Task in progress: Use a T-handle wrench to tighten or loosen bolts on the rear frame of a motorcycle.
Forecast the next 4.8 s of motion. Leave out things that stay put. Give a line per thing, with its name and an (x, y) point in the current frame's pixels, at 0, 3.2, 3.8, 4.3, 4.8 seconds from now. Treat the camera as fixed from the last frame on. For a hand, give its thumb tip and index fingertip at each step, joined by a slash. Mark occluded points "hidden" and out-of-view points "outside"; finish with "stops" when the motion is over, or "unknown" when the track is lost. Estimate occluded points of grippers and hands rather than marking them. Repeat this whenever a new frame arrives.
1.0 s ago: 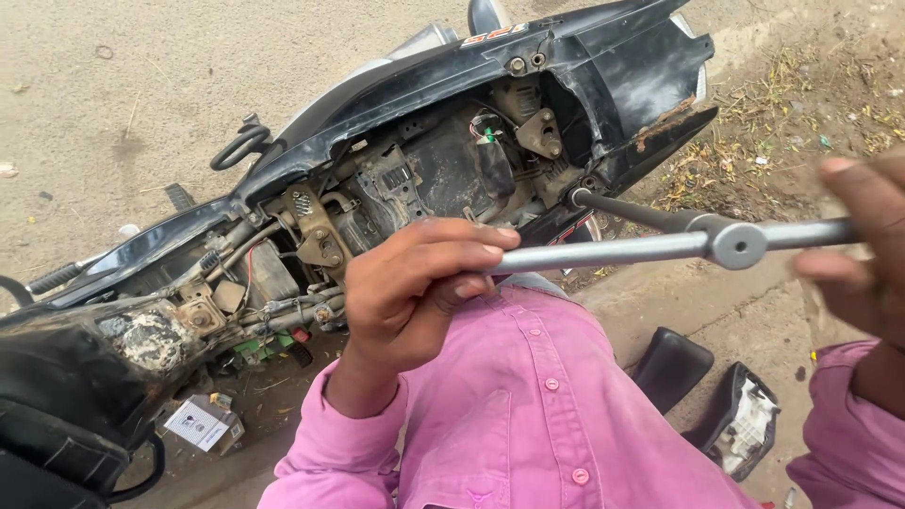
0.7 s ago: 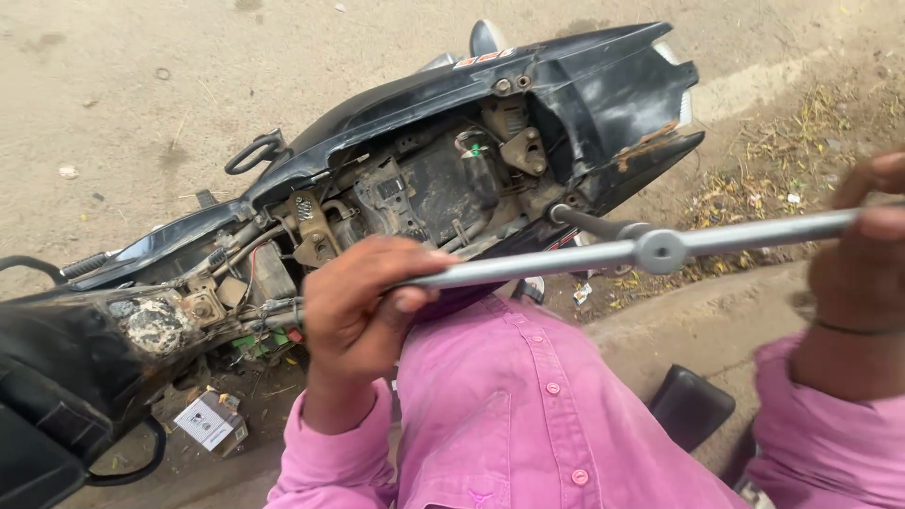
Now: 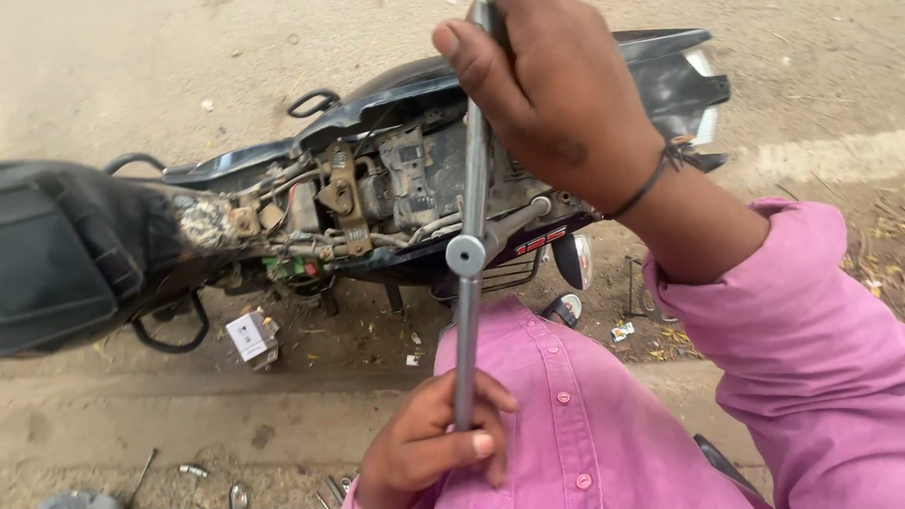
steel T-handle socket wrench: (465, 256) (543, 142) (582, 110) (538, 121) (679, 258)
left hand: (483, 442)/(504, 402) (520, 166)/(561, 152) (565, 139)/(591, 128) (548, 162)/(565, 128) (629, 186)/(637, 145)

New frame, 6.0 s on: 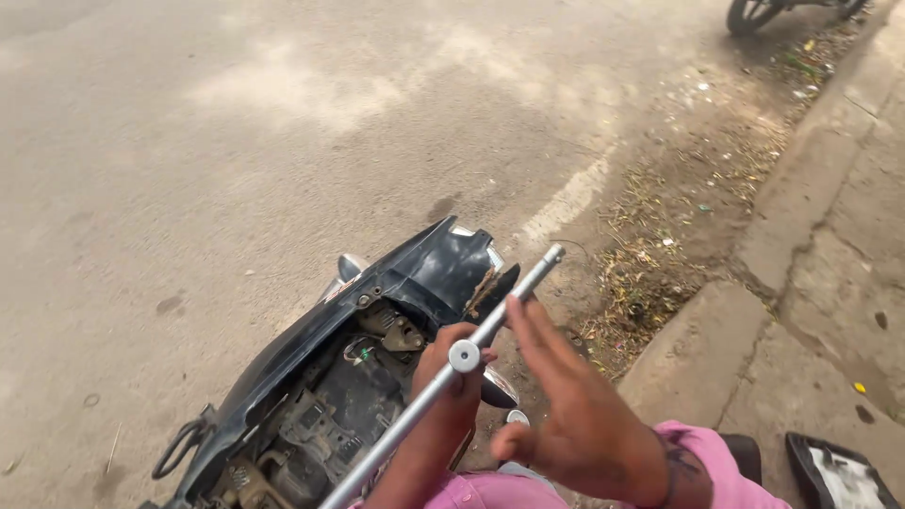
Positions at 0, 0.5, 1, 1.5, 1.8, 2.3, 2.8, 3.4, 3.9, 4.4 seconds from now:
steel T-handle socket wrench: (464, 355) (508, 309) (522, 288) (526, 277) (568, 317) (511, 341) (498, 289) (533, 335) (522, 371) (444, 403)
left hand: (485, 351)/(475, 334) (508, 346)/(495, 309) (496, 322)/(502, 292) (489, 318)/(491, 297) (518, 353)/(520, 330) (563, 395)/(558, 357) (495, 336)/(482, 312) (480, 373)/(483, 350) (502, 394)/(481, 369) (499, 373)/(478, 364)
right hand: (498, 441)/(520, 297) (418, 388)/(477, 287) (516, 372)/(505, 309) (624, 436)/(616, 370) (648, 288)/(644, 264) (555, 385)/(519, 313) (649, 412)/(598, 393) (605, 291)/(590, 282) (503, 295)/(480, 277) (489, 421)/(447, 393)

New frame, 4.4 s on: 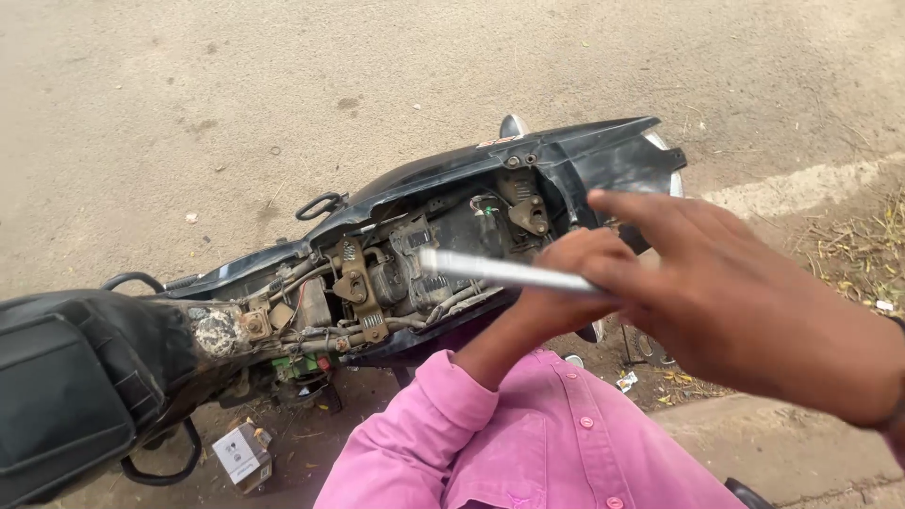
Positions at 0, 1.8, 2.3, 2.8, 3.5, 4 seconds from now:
steel T-handle socket wrench: (573, 281) (531, 142) (594, 232) (679, 223) (656, 172) (524, 157)
left hand: (638, 292)/(622, 270) (618, 244)/(618, 225) (629, 235)/(623, 220) (653, 256)/(633, 231) (598, 241)/(609, 218) (600, 235)/(599, 215)

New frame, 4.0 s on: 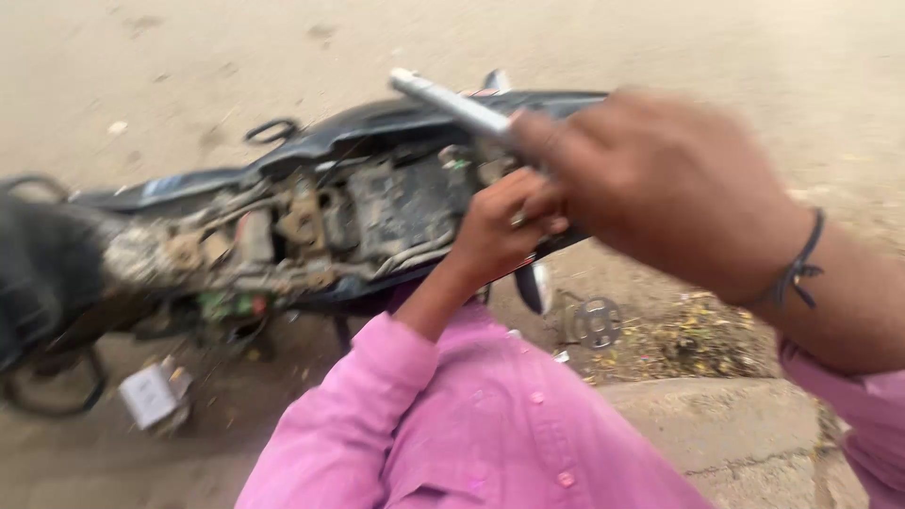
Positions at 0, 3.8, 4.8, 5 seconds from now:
steel T-handle socket wrench: (498, 127) (509, 138) (553, 156) (566, 154)
left hand: (559, 223)/(562, 202) (563, 210)/(571, 200) (568, 196)/(553, 211) (575, 203)/(578, 196)
right hand: (558, 193)/(524, 131) (513, 226)/(442, 143) (570, 140)/(505, 86) (554, 166)/(556, 54)

